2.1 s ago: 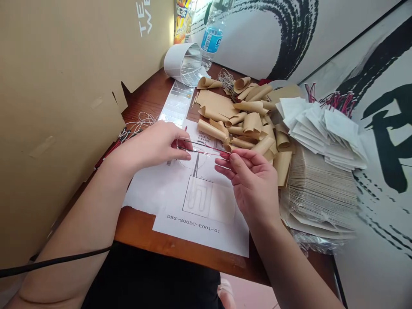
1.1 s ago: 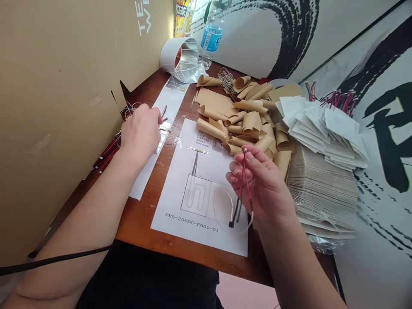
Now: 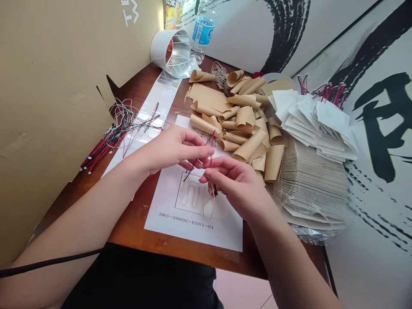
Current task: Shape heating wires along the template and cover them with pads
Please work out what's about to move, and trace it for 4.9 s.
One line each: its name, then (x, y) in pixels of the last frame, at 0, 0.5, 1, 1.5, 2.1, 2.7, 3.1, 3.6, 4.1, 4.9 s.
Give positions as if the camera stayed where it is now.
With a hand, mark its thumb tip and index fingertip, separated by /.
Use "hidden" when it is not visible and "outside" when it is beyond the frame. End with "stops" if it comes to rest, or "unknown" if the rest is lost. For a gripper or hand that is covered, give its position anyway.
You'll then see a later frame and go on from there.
heating wire with red and black leads: (207, 163) (203, 172) (202, 171) (201, 172) (201, 174) (202, 175) (205, 172) (202, 160) (202, 161) (205, 156)
left hand: (218, 153)/(208, 160) (205, 141)/(201, 147) (203, 141)/(200, 145) (208, 143)/(205, 147) (213, 148)/(209, 148) (215, 149)/(211, 149) (210, 145)/(208, 145) (207, 125)/(204, 128) (199, 135)/(193, 133) (198, 130)/(191, 132)
right hand: (202, 168)/(201, 169) (195, 187)/(199, 180) (200, 179)/(201, 184) (200, 175)/(201, 185) (189, 182)/(201, 187) (189, 184)/(203, 190) (198, 181)/(208, 186) (237, 158)/(227, 170) (227, 157)/(227, 160) (211, 166)/(210, 160)

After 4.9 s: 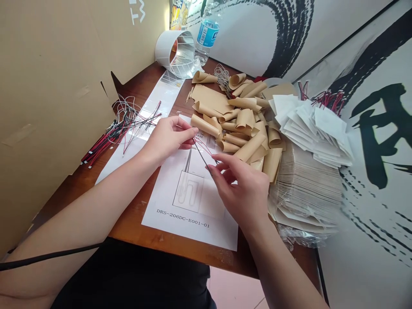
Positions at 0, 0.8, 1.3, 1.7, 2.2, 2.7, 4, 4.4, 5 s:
heating wire with red and black leads: (205, 155) (214, 146) (213, 144) (213, 147) (214, 147) (200, 155) (189, 162) stops
left hand: (199, 129)/(191, 131) (200, 134)/(194, 135) (195, 136)/(192, 136) (196, 137)/(192, 137) (199, 144)/(198, 141) (191, 145)/(192, 147) (183, 144)/(191, 146) (189, 154)/(191, 146) (183, 143)/(191, 146)
right hand: (210, 165)/(209, 160) (229, 156)/(236, 142) (224, 156)/(240, 133) (216, 160)/(224, 140) (228, 158)/(229, 152) (207, 166)/(199, 163) (191, 172)/(186, 173) (190, 174)/(185, 177) (190, 175)/(184, 177)

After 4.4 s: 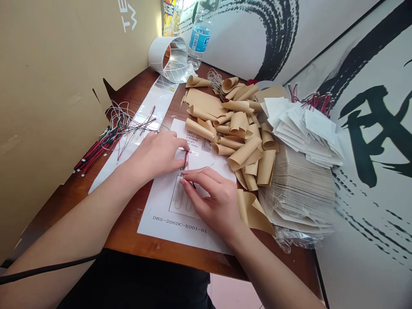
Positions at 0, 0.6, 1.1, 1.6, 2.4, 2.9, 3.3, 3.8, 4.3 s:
left hand: (184, 159)/(187, 151) (178, 148)/(187, 150) (184, 151)/(186, 151) (186, 154)/(186, 152) (184, 158)/(185, 153) (184, 159)/(186, 152) (185, 162)/(186, 152) (184, 160)/(186, 151) (184, 166)/(186, 151)
right hand: (186, 180)/(181, 183) (185, 181)/(179, 183) (183, 184)/(178, 189) (179, 189)/(177, 195) (194, 191)/(175, 194) (195, 192)/(174, 195) (197, 190)/(180, 196) (191, 185)/(181, 187) (187, 180)/(186, 181)

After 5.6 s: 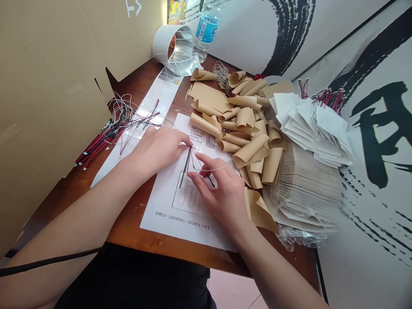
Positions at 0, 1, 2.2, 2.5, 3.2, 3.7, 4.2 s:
heating wire with red and black leads: (194, 166) (188, 171) (189, 171) (189, 171) (190, 174) stops
left hand: (184, 143)/(189, 146) (191, 150)/(189, 148) (192, 151)/(191, 147) (192, 153)/(191, 147) (190, 171)/(191, 148) stops
right hand: (191, 172)/(193, 156) (190, 181)/(185, 184) (189, 185)/(181, 188) (186, 188)/(182, 191) (186, 190)/(180, 194) (184, 195)/(181, 202) (182, 200)/(179, 209)

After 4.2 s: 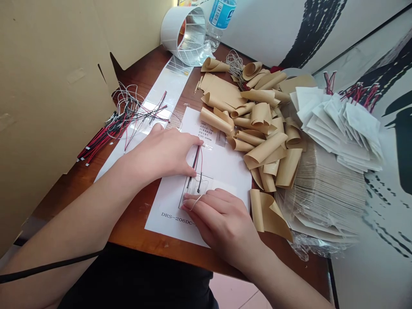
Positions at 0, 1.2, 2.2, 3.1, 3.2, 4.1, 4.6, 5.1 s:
heating wire with red and black leads: (198, 177) (196, 182) (194, 183) stops
left hand: (197, 171)/(201, 144) (196, 178)/(201, 147) (190, 184)/(201, 147) (189, 188)/(201, 145) (189, 188)/(202, 144) (191, 196)/(200, 147) (190, 199)/(201, 145) (192, 202)/(203, 145)
right hand: (191, 202)/(187, 211) (205, 203)/(200, 207) (190, 214)/(192, 226) (195, 221)/(194, 227) (194, 221)/(193, 227) (192, 221)/(189, 227) (194, 223)/(195, 230) (197, 217)/(198, 224)

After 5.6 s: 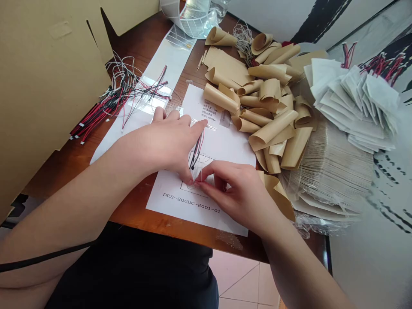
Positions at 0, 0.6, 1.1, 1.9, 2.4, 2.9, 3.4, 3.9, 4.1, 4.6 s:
heating wire with red and black leads: (193, 165) (193, 163) (193, 162) (196, 160) (195, 160) (195, 157) (201, 158) (195, 159) (196, 160) (203, 160)
left hand: (194, 182)/(206, 123) (198, 183)/(204, 125) (195, 183)/(201, 128) (192, 182)/(202, 128) (194, 182)/(201, 130) (191, 172)/(205, 126) (196, 168)/(205, 156) (197, 149)/(199, 153) (196, 150)/(200, 154) (201, 149)/(201, 153)
right hand: (202, 183)/(203, 188) (203, 177)/(204, 182) (200, 178)/(202, 184) (223, 148)/(229, 156) (221, 152)/(216, 153) (222, 154)/(220, 153) (225, 160)/(222, 153) (233, 167)/(221, 156) (234, 162)/(226, 151) (208, 170)/(202, 160)

